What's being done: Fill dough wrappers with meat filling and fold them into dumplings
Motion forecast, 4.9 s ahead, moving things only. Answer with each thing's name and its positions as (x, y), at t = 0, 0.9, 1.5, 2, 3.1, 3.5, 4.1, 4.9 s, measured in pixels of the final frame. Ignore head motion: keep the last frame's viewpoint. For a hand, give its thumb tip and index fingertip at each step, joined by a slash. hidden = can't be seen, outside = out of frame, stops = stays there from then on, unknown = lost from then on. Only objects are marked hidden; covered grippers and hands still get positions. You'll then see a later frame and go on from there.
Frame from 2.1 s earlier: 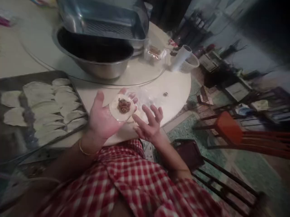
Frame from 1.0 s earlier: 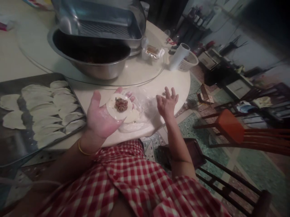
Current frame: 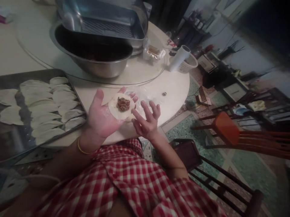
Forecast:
meat-filled dumpling wrapper: (122, 106) (124, 107) (125, 109) (128, 112) (127, 117) (128, 120) (130, 120) (130, 121)
left hand: (102, 88)/(125, 88) (100, 90)/(124, 90) (104, 93)/(127, 92) (108, 93)/(129, 94) (109, 96)/(131, 99) (111, 98)/(133, 101) (118, 101)/(136, 104) (117, 105)/(132, 105)
right hand: (134, 121)/(133, 112) (136, 121)/(142, 126) (137, 126)/(138, 132) (132, 126)/(134, 125) (140, 123)/(141, 120) (143, 123)/(148, 115) (134, 133)/(132, 136) (136, 133)/(135, 135)

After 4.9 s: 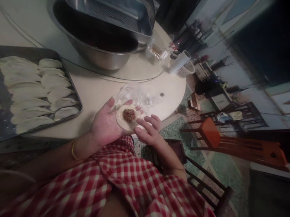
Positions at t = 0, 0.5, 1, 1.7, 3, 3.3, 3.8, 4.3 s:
meat-filled dumpling wrapper: (128, 117) (130, 122) (128, 120) (128, 123) (126, 119) (125, 119) (121, 118) (118, 118)
left hand: (117, 99)/(131, 101) (128, 106)/(136, 103) (136, 121)/(138, 107) (132, 120)/(140, 114) (124, 118)/(125, 118) (121, 117)/(121, 118) (118, 117)/(119, 118) (118, 116)/(118, 116)
right hand: (133, 130)/(132, 132) (133, 135)/(131, 137) (132, 133)/(128, 133) (137, 124)/(141, 115) (134, 118)/(137, 108) (133, 116)/(135, 106) (128, 116)/(129, 104) (126, 117)/(125, 105)

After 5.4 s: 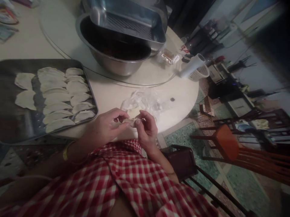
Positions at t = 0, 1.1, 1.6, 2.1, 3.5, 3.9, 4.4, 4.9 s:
left hand: (127, 123)/(126, 119) (125, 125)/(126, 124) (126, 124)/(127, 123) (122, 119)/(125, 118) (125, 122)/(128, 125) (125, 124)/(124, 125) (126, 123)/(126, 124) (127, 121)/(128, 122)
right hand: (137, 122)/(140, 112) (133, 123)/(137, 112) (133, 127)/(137, 115) (133, 128)/(136, 116) (130, 125)/(133, 113) (133, 124)/(135, 113) (131, 125)/(133, 115) (134, 124)/(134, 114)

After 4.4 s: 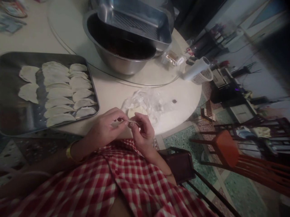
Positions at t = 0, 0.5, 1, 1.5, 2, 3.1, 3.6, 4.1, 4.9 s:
meat-filled dumpling wrapper: (128, 123) (128, 123) (133, 121) (135, 117) (136, 112) (137, 114) (141, 115) (144, 117) (144, 118)
left hand: (126, 122)/(126, 124) (127, 120)/(129, 122) (135, 116)/(138, 112) (136, 121)/(140, 111) (138, 115)/(135, 107) (141, 117)/(135, 112) (144, 119)/(139, 113) (145, 120)/(140, 117) (147, 120)/(141, 117)
right hand: (132, 125)/(134, 115) (135, 124)/(136, 113) (139, 120)/(140, 108) (138, 120)/(143, 108) (142, 115)/(145, 108) (144, 122)/(144, 120) (144, 125)/(146, 124) (149, 124)/(149, 124) (144, 125)/(146, 119)

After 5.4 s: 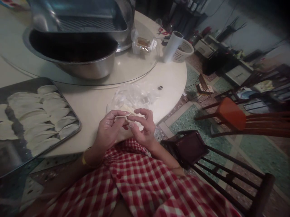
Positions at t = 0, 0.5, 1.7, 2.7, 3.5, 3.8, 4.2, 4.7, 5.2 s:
meat-filled dumpling wrapper: (124, 117) (126, 119) (127, 121) (131, 122) stops
left hand: (126, 117)/(123, 117) (126, 122)/(125, 120) (131, 122)/(131, 118) (134, 124)/(133, 122) (135, 122)/(135, 121) (134, 121)/(135, 119) (132, 121)/(134, 119) (131, 121)/(132, 119) (132, 123)/(134, 121)
right hand: (131, 123)/(129, 120) (134, 119)/(134, 118) (133, 123)/(130, 121) (139, 121)/(137, 123) (139, 124)/(138, 124) (140, 125)/(141, 121) (139, 125)/(138, 120) (140, 124)/(141, 125) (138, 126)/(139, 120)

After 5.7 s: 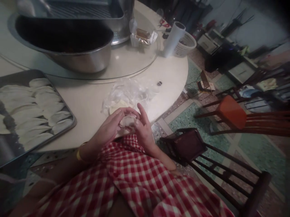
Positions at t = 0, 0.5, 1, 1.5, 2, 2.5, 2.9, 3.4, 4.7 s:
meat-filled dumpling wrapper: (127, 121) (126, 118) (126, 119) (118, 118) (114, 119) (118, 119) (120, 120) (122, 121) (118, 121)
left hand: (125, 111)/(133, 112) (123, 118)/(127, 109) (122, 121)/(123, 116) (119, 117)/(119, 110) (117, 117)/(118, 115) (115, 117)/(116, 117) (119, 118)/(122, 115) (121, 120)/(123, 119) (116, 119)/(121, 114)
right hand: (134, 121)/(137, 103) (134, 113)/(135, 105) (129, 118)/(134, 106) (132, 112)/(130, 102) (132, 107)/(124, 99) (130, 103)/(120, 98) (128, 101)/(118, 96) (126, 99)/(115, 98) (132, 102)/(119, 101)

